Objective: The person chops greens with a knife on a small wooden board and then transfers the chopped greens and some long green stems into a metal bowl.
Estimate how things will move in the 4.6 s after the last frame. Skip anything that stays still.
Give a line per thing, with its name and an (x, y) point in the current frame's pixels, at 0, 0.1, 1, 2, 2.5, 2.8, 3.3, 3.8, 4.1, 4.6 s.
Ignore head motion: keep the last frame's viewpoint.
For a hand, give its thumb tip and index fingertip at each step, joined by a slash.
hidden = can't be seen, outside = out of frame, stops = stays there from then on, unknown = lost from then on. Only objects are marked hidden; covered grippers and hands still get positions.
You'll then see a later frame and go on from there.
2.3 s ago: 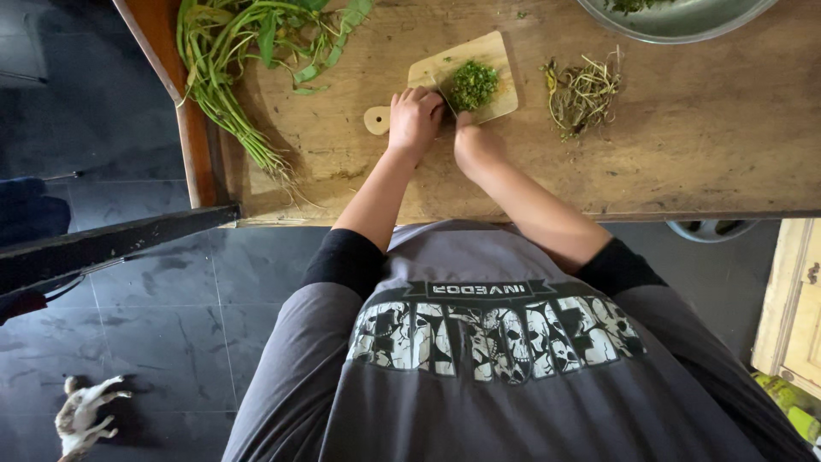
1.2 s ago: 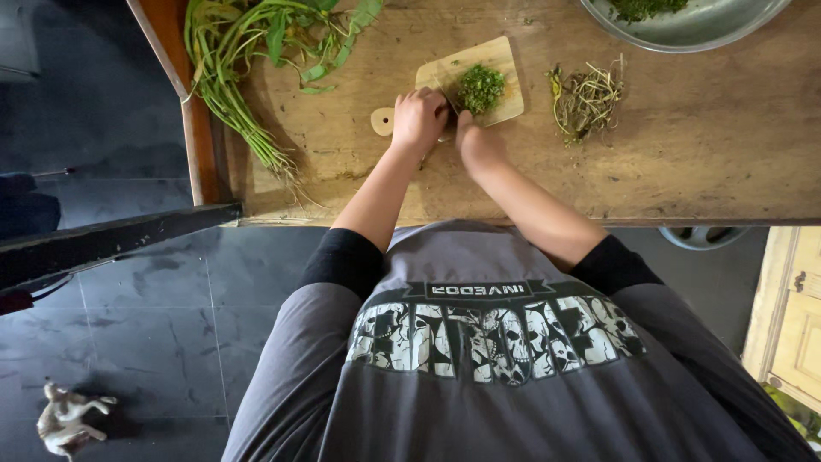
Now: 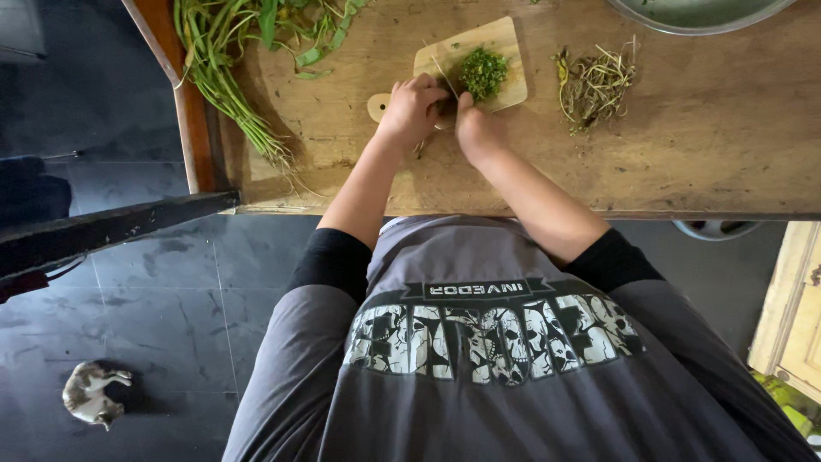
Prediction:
kitchen knife: (453, 90) (453, 91) (458, 105) (462, 111) (455, 97) (463, 101) (454, 106) (458, 103) (458, 113) (454, 103)
right hand: (462, 99)/(463, 113) (463, 102)/(464, 113) (473, 122)/(474, 124) (479, 129)/(482, 123) (470, 106)/(470, 140) (482, 132)/(482, 115) (467, 110)/(465, 139) (475, 126)/(476, 114) (471, 129)/(477, 124) (464, 111)/(467, 130)

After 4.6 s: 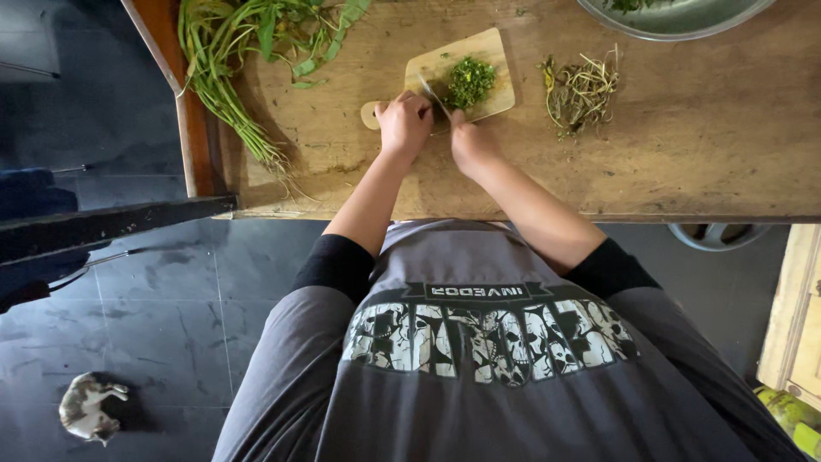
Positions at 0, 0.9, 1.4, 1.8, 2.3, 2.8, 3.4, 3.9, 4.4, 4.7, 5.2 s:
kitchen knife: (444, 109) (438, 111) (464, 103) (480, 99) (480, 126) (513, 74) outside outside outside outside outside
small wooden cutting board: (457, 80) (457, 80) (457, 80) (454, 84) (471, 90) (550, 7) outside outside outside outside outside
pile of chopped greens: (470, 81) (470, 81) (470, 81) (470, 81) (487, 87) (583, 9) outside outside stops
left hand: (429, 113)/(427, 111) (425, 110)/(421, 106) (427, 112)/(420, 106) (400, 127)/(391, 91) (428, 139)/(410, 121) (484, 68)/(468, 49) outside outside outside outside outside
right hand: (454, 116)/(458, 135) (447, 118)/(450, 144) (474, 135)/(480, 121) (490, 134)/(497, 128) (498, 163)/(501, 148) (538, 122)/(544, 99) outside outside outside (734, 11)/(726, 19) outside

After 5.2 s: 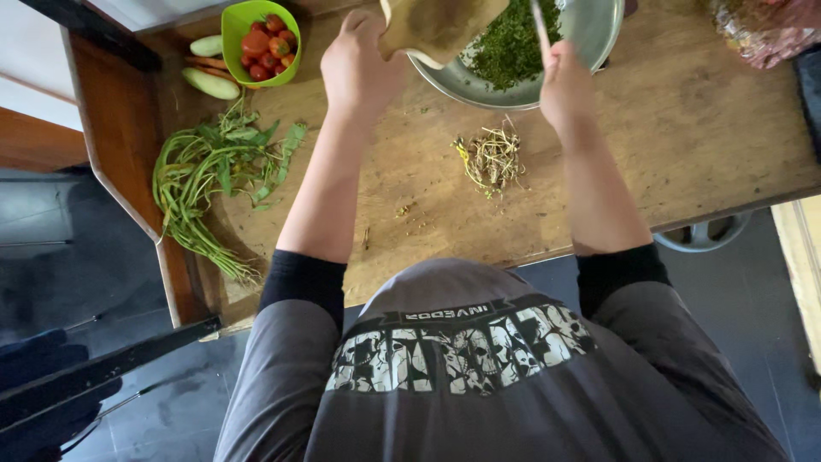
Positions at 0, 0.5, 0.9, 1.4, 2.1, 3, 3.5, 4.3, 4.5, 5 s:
kitchen knife: (541, 32) (538, 89) (445, 188) (360, 278) (392, 262) (442, 215) (457, 209) (450, 230) (415, 262) (410, 267)
small wooden cutting board: (440, 18) (410, 83) (308, 180) (284, 195) (280, 199) (257, 208) (281, 205) (321, 205) (318, 202) (325, 199)
left hand: (399, 53)/(384, 32) (364, 123)/(346, 98) (288, 235)/(271, 227) (269, 242)/(252, 236) (258, 240)/(244, 232) (243, 246)/(226, 239) (256, 246)/(241, 236) (285, 248)/(272, 238) (284, 243)/(272, 231) (284, 240)/(272, 227)
right hand: (547, 68)/(546, 69) (535, 106)/(538, 94) (458, 261)/(453, 245) (386, 295)/(385, 290) (410, 291)/(412, 287) (442, 242)/(446, 237) (452, 229)/(454, 228) (455, 252)/(457, 247) (437, 283)/(439, 278) (433, 294)/(434, 287)

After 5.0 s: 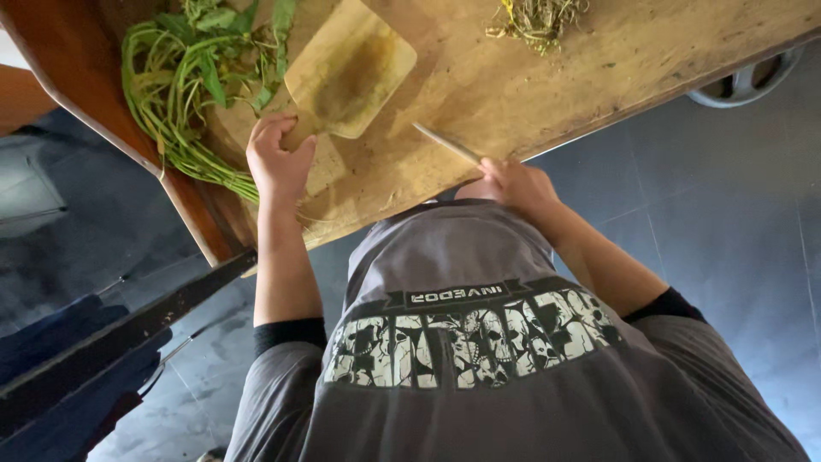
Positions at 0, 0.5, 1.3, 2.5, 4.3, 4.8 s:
kitchen knife: (458, 149) (510, 56) outside (492, 60) (414, 52) (425, 59)
small wooden cutting board: (349, 72) (388, 104) (387, 94) (405, 77) stops
left hand: (309, 137)/(291, 121) (334, 144)/(324, 120) (332, 141)/(323, 118) (276, 107)/(256, 90) unknown
right hand: (491, 175)/(490, 167) (504, 87)/(504, 77) (429, 44)/outside (499, 102)/(500, 67) (444, 94)/(433, 55) (450, 98)/(440, 64)

